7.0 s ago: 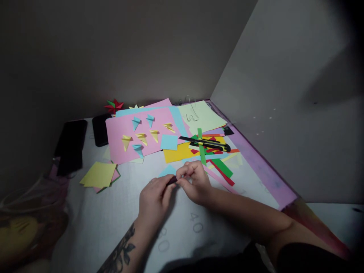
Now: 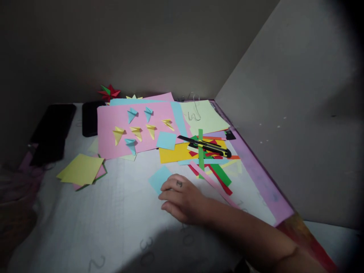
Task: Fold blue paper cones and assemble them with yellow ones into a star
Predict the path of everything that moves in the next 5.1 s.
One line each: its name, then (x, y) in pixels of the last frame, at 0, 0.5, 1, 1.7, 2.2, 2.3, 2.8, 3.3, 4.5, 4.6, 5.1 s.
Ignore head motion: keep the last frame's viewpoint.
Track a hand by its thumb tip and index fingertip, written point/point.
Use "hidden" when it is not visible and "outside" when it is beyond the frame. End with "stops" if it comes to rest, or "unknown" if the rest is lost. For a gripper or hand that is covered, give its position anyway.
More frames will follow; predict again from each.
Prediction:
small dark purple tube: hidden (161, 185) (167, 187) (164, 189) (163, 190) (160, 186) (167, 186) (179, 164) hidden hidden hidden
right hand: (162, 205)/(160, 201) (181, 188)/(178, 190) (176, 187)/(175, 194) (171, 188)/(171, 195) (172, 187)/(173, 194) (177, 181)/(177, 188) (173, 197)/(173, 190) (185, 167)/(176, 161) (179, 185)/(173, 187) (177, 203)/(177, 198) (179, 205)/(179, 196)

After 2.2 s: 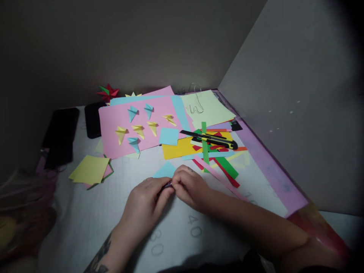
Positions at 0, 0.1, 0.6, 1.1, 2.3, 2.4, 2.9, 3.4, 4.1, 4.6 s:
small dark purple tube: (168, 186) (164, 183) (171, 183) (182, 160) hidden hidden hidden hidden hidden hidden
left hand: (170, 189)/(173, 183) (167, 187)/(170, 180) (166, 184)/(170, 181) (164, 184)/(167, 170) (151, 183)/(159, 179) (156, 186)/(166, 181) (169, 195)/(167, 182) (163, 189)/(164, 190) (158, 188)/(158, 191) (155, 184)/(154, 192)
right hand: (176, 183)/(177, 189) (181, 177)/(181, 184) (178, 193)/(176, 186) (188, 163)/(179, 158) (184, 180)/(178, 183) (183, 198)/(183, 193) (185, 200)/(184, 191) (181, 196)/(174, 190) (176, 180)/(174, 182) (174, 174)/(177, 178)

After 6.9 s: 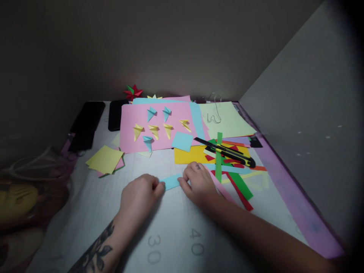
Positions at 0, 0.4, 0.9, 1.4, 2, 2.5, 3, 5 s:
light blue paper square: (172, 182) (174, 182) (172, 184) (173, 182) (172, 183) (173, 183) (181, 184) (176, 179)
left hand: (160, 183)/(155, 194) (162, 185)/(170, 181) (159, 185)/(170, 184) (162, 188)/(171, 184) (164, 189)/(172, 183) (165, 189)/(165, 182) (169, 186)/(167, 189) (172, 199)/(178, 200)
right hand: (183, 176)/(187, 182) (182, 177)/(186, 181) (175, 192)/(166, 192) (190, 185)/(183, 186) (178, 196)/(169, 190) (202, 176)/(193, 172) (191, 187)/(187, 186) (183, 179)/(183, 183)

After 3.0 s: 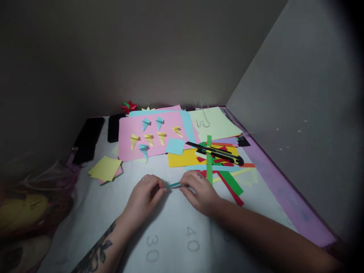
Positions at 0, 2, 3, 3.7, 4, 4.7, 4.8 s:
left hand: (163, 188)/(162, 191) (167, 200)/(173, 201) (169, 199)/(175, 197) (161, 192)/(169, 188) (164, 194)/(168, 194) (165, 185)/(163, 190) (165, 185)/(163, 190)
right hand: (184, 188)/(180, 186) (177, 182)/(178, 185) (177, 181)/(178, 182) (182, 192)/(173, 191) (181, 193)/(170, 193) (184, 196)/(171, 197) (184, 196)/(170, 196)

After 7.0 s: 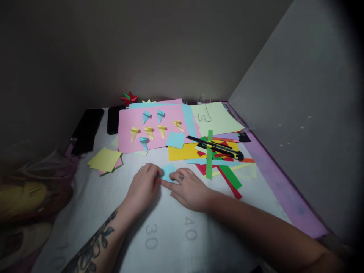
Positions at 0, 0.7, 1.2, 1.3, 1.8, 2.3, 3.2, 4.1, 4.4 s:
light blue paper square: (168, 173) (171, 181) (174, 187) (171, 178) (170, 169) (173, 177) (174, 175) stops
left hand: (156, 179)/(161, 178) (154, 172)/(158, 171) (166, 181)/(166, 181) (162, 176)/(164, 173) (165, 177)/(166, 171) (165, 189)/(174, 190) (171, 187)/(173, 191) (172, 183)/(171, 190) (171, 183)/(169, 189)
right hand: (172, 193)/(162, 183) (183, 189)/(176, 190) (179, 184)/(175, 179) (173, 196)/(172, 182) (175, 181)/(169, 180) (181, 183)/(178, 188) (181, 176)/(181, 181) (180, 173)/(180, 175) (179, 173)/(179, 173)

